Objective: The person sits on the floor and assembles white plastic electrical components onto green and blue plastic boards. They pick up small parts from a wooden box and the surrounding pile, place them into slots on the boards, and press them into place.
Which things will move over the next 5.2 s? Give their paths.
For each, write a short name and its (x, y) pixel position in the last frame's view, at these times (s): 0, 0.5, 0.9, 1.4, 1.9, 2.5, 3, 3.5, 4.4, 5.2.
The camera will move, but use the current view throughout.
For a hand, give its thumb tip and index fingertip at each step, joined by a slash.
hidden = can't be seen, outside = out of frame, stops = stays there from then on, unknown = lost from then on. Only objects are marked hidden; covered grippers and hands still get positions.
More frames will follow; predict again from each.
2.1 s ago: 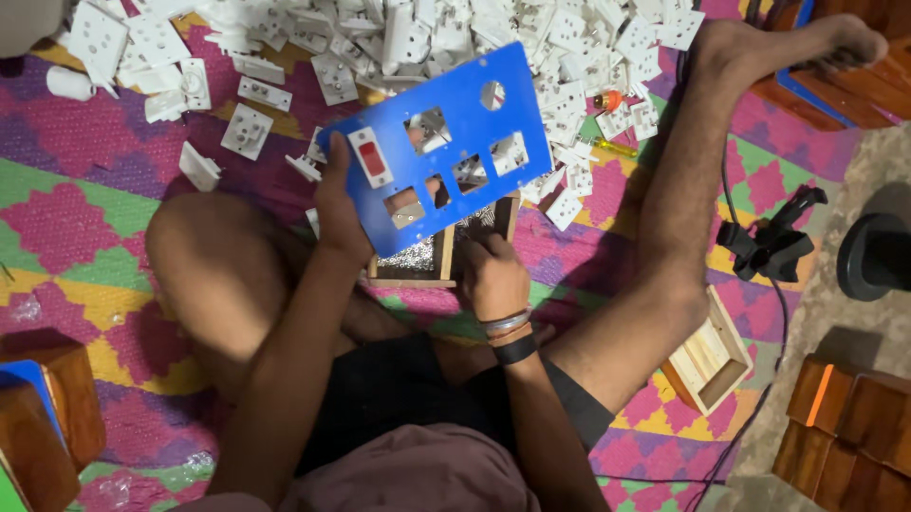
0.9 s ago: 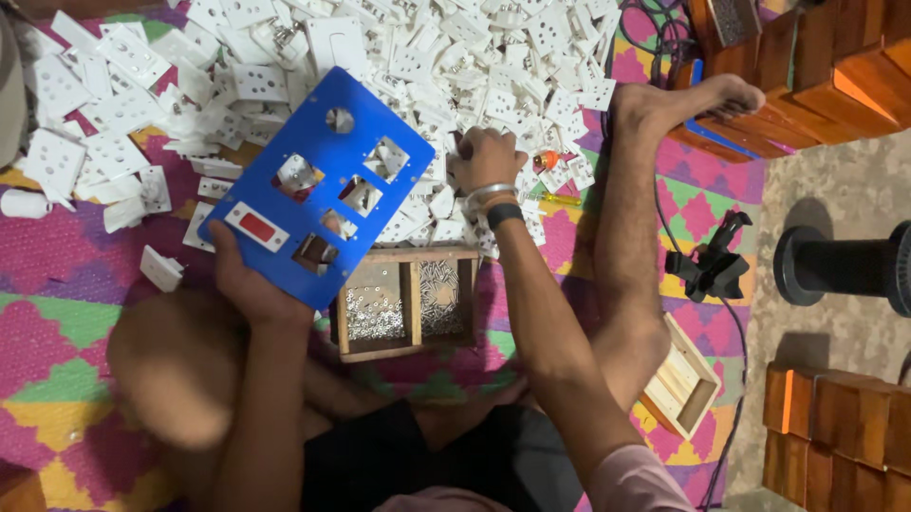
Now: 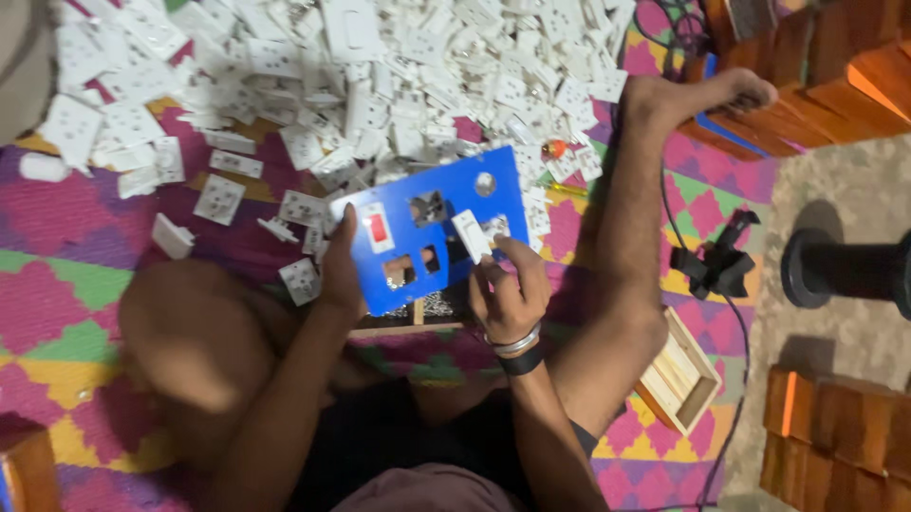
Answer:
blue plastic board with red indicator: (431, 229) (440, 241) (444, 243) (439, 252) (448, 235) (440, 236) (450, 239) (445, 235) (412, 217) (429, 225)
white rocker switch: (471, 235) (433, 220) (436, 223) (448, 227) (448, 210) (437, 213) (441, 220) (434, 216) (399, 198) (420, 202)
white rocker switch: hidden hidden hidden hidden (531, 110) (497, 238) (463, 212) (454, 209) (416, 192) (437, 195)
left hand: (344, 207)/(390, 203) (361, 214)/(398, 212) (367, 214)/(405, 213) (388, 209)/(420, 219) (381, 201)/(410, 206) (364, 201)/(401, 200) (372, 206)/(419, 209) (358, 200)/(404, 200) (323, 194)/(370, 188) (348, 201)/(389, 198)
right hand: (476, 260)/(487, 258) (432, 258)/(437, 237) (431, 248)/(433, 232) (434, 70)/(452, 66) (519, 121)/(528, 108) (511, 228)/(508, 209) (456, 220)/(467, 199) (460, 225)/(469, 210) (440, 287)/(440, 275) (449, 224)/(445, 221)

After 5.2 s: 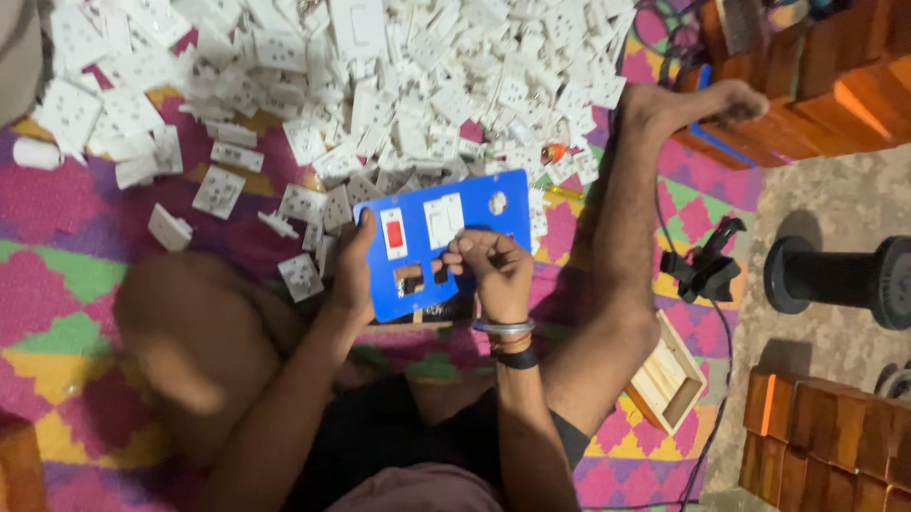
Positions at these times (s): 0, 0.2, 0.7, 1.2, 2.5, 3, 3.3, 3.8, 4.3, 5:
blue plastic board with red indicator: (444, 246) (448, 259) (462, 256) (433, 246) (455, 254) (461, 257) (463, 242) (471, 266) (425, 263) (414, 205)
white rocker switch: (436, 223) (442, 234) (460, 232) (425, 222) (445, 237) (451, 236) (448, 217) (458, 248) (394, 248) (381, 199)
white rocker switch: (453, 218) (460, 228) (439, 266) (419, 268) (468, 233) (479, 231) (467, 214) (476, 245) (411, 242) (397, 190)
left hand: (365, 221)/(404, 218) (379, 214)/(425, 221) (390, 221)/(425, 222) (352, 216)/(392, 212) (370, 225)/(406, 221) (385, 214)/(428, 222) (375, 208)/(418, 210) (437, 273)/(376, 201) (401, 285)/(378, 208) (399, 234)/(365, 160)
right hand: (465, 246)/(460, 243) (471, 242)/(464, 250) (471, 255)/(474, 269) (462, 259)/(458, 258) (456, 252)/(476, 249) (479, 240)/(490, 227) (521, 263)/(525, 272) (509, 295)/(509, 274) (480, 288)/(466, 277) (441, 290)/(439, 279)

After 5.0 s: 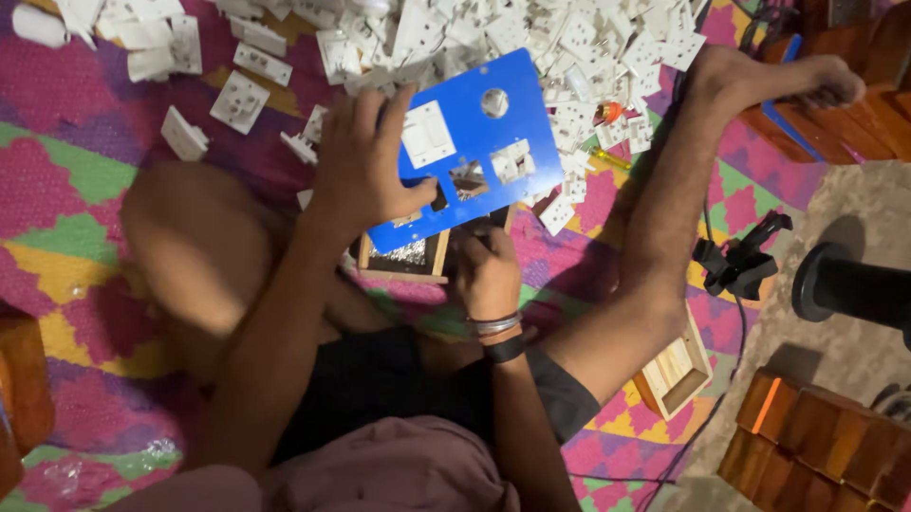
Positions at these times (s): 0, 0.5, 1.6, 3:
blue plastic board with red indicator: (453, 152) (445, 199) (448, 210) (455, 227)
white rocker switch: (416, 138) (434, 184) (440, 194) (448, 214)
white rocker switch: (436, 131) (449, 179) (455, 189) (464, 210)
left hand: (428, 182)/(406, 87) (431, 214)/(435, 131) (441, 227)/(449, 160) (448, 243)/(457, 176)
right hand: (462, 250)/(461, 238) (478, 217)/(473, 205) (463, 209)/(469, 226) (470, 225)/(468, 243)

